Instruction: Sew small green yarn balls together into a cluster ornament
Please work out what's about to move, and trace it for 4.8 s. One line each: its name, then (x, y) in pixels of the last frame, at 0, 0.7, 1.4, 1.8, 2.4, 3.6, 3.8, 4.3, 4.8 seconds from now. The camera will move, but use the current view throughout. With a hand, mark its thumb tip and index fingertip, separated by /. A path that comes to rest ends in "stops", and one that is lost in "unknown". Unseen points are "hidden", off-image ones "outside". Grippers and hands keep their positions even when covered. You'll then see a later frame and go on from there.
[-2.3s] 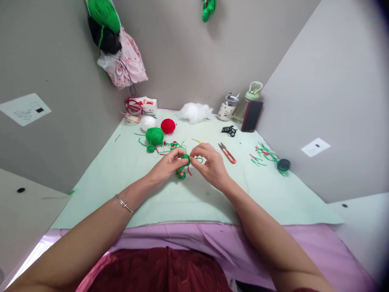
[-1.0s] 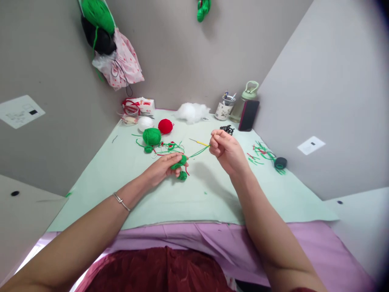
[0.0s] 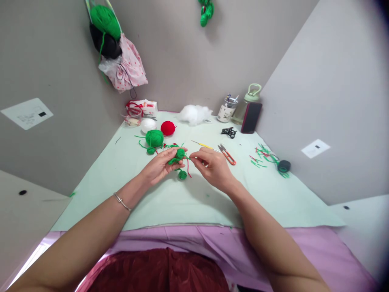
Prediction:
green yarn ball cluster: (179, 161) (181, 161) (181, 162) (182, 163) (182, 166) (185, 176) (185, 175) (185, 171) (183, 169)
orange thread snips: (227, 155) (227, 155) (227, 155) (227, 155) (227, 155) hidden hidden (223, 150) (201, 152)
metal sewing needle: (188, 157) (188, 157) (189, 157) (190, 158) (187, 155) (214, 145) (214, 145) hidden hidden
green yarn strand: hidden hidden hidden hidden hidden (203, 160) (204, 157) (199, 158) (194, 159)
left hand: (179, 150)/(186, 150) (181, 153)/(184, 149) (184, 158)/(183, 151) (185, 159)/(185, 153) (187, 160)/(189, 159) (189, 166)/(189, 167) (189, 165)/(192, 167) (187, 163)/(190, 156) (186, 164)/(188, 150)
right hand: (194, 158)/(190, 162) (191, 158)/(189, 161) (189, 158)/(188, 161) (190, 159)/(190, 162) (191, 159)/(187, 155) (214, 139)/(220, 142) (214, 140)/(217, 143) (226, 154)/(226, 154) (205, 151)/(202, 157)

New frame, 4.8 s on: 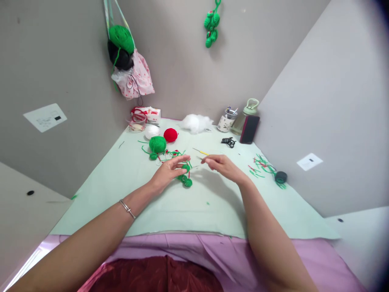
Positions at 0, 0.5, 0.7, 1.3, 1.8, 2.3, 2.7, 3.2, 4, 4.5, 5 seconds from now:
green yarn ball cluster: (185, 175) (186, 177) (187, 179) (186, 177) (183, 173) (177, 171) (173, 172) (176, 178) (181, 179) (173, 175) (171, 179)
orange thread snips: (204, 160) (193, 168) (193, 169) (218, 153) (220, 161) stops
green yarn strand: (196, 166) (196, 166) (196, 166) (196, 166) (196, 167) (196, 157) (189, 154) (183, 159) (187, 161) (204, 156) (234, 150)
left hand: (189, 171)/(191, 157) (191, 174)/(193, 161) (192, 175)/(193, 161) (189, 171)/(191, 160) (179, 159)/(185, 158) (184, 160)/(185, 159) (179, 156)/(180, 153) (186, 165)/(185, 161) (188, 167)/(188, 161) (183, 160)/(182, 156) (183, 168)/(187, 164)
right hand: (208, 159)/(203, 165) (196, 169)/(202, 177) (195, 170)/(200, 176) (217, 153)/(217, 154) (198, 167)/(197, 169) (208, 161)/(203, 157) (207, 159)/(206, 155) (194, 167)/(192, 164) (193, 162)/(192, 164) (217, 152)/(215, 153) (238, 149)/(235, 150)

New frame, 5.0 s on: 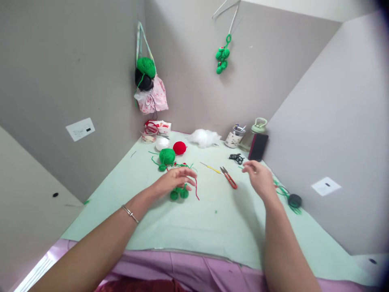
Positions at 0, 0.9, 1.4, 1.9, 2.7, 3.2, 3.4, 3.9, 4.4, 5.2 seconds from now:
green yarn ball cluster: (179, 192) (191, 191) stops
metal sewing needle: hidden hidden hidden hidden hidden (213, 162) (210, 162) (201, 168) stops
green yarn strand: (243, 168) (250, 172) stops
small red yarn piece with green tail: hidden hidden hidden (192, 180) (188, 184) (185, 186) (184, 186) hidden hidden hidden

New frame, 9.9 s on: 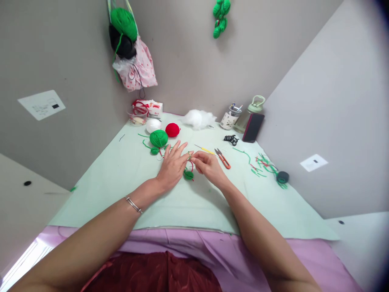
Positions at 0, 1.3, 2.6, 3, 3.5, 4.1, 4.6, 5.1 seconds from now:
metal sewing needle: (191, 156) (189, 156) (185, 152) (184, 146) (184, 148) (197, 149) (207, 146) (212, 141)
small red yarn piece with green tail: hidden (180, 165) (181, 164) (183, 163) (179, 162) (190, 166) (192, 170) (192, 172)
left hand: (186, 159)/(194, 154) (187, 154)/(186, 155) (181, 152)/(176, 154) (184, 147)/(185, 147) (183, 147)/(183, 152) (191, 152)/(191, 164) (196, 166)/(193, 168) (196, 171)/(192, 170)
right hand: (191, 157)/(192, 161) (191, 158)/(190, 162) (194, 157)/(192, 159) (194, 157)/(192, 159) (201, 158)/(199, 144) (200, 150)/(199, 151) (210, 144)/(211, 146) (219, 139)/(221, 142)

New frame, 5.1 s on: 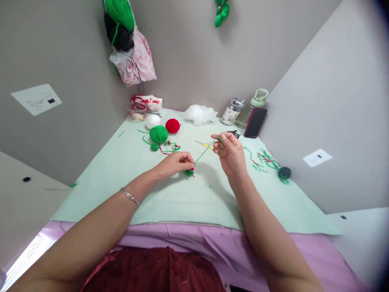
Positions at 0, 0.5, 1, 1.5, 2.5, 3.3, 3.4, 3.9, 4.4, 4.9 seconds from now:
green yarn ball cluster: (188, 172) (188, 172) (183, 163) (184, 157) (186, 151) (186, 154) (186, 154) (187, 157) stops
metal sewing needle: (213, 137) (220, 136) (212, 141) hidden hidden (202, 145) (203, 145) (203, 149) (200, 150) (198, 151)
small red yarn piece with green tail: (193, 169) (220, 157) (204, 166) (205, 171) (206, 171) (207, 170) (202, 171) (205, 171) (205, 175) (192, 172)
left hand: (197, 167)/(192, 167) (186, 156)/(185, 156) (190, 154)/(187, 155) (188, 148)/(185, 149) (189, 149)/(186, 153) (189, 147)/(186, 149) (189, 145)/(187, 150) (191, 152)/(187, 154) (192, 155)/(188, 155) (192, 155)/(189, 156)
right hand: (221, 135)/(222, 138) (222, 134)/(222, 137) (212, 139)/(213, 141) (196, 156)/(199, 157) (200, 149)/(206, 151) (203, 146)/(205, 148) (205, 145)/(206, 148) (206, 145)/(205, 146) (203, 146)/(204, 148) (200, 148)/(202, 150)

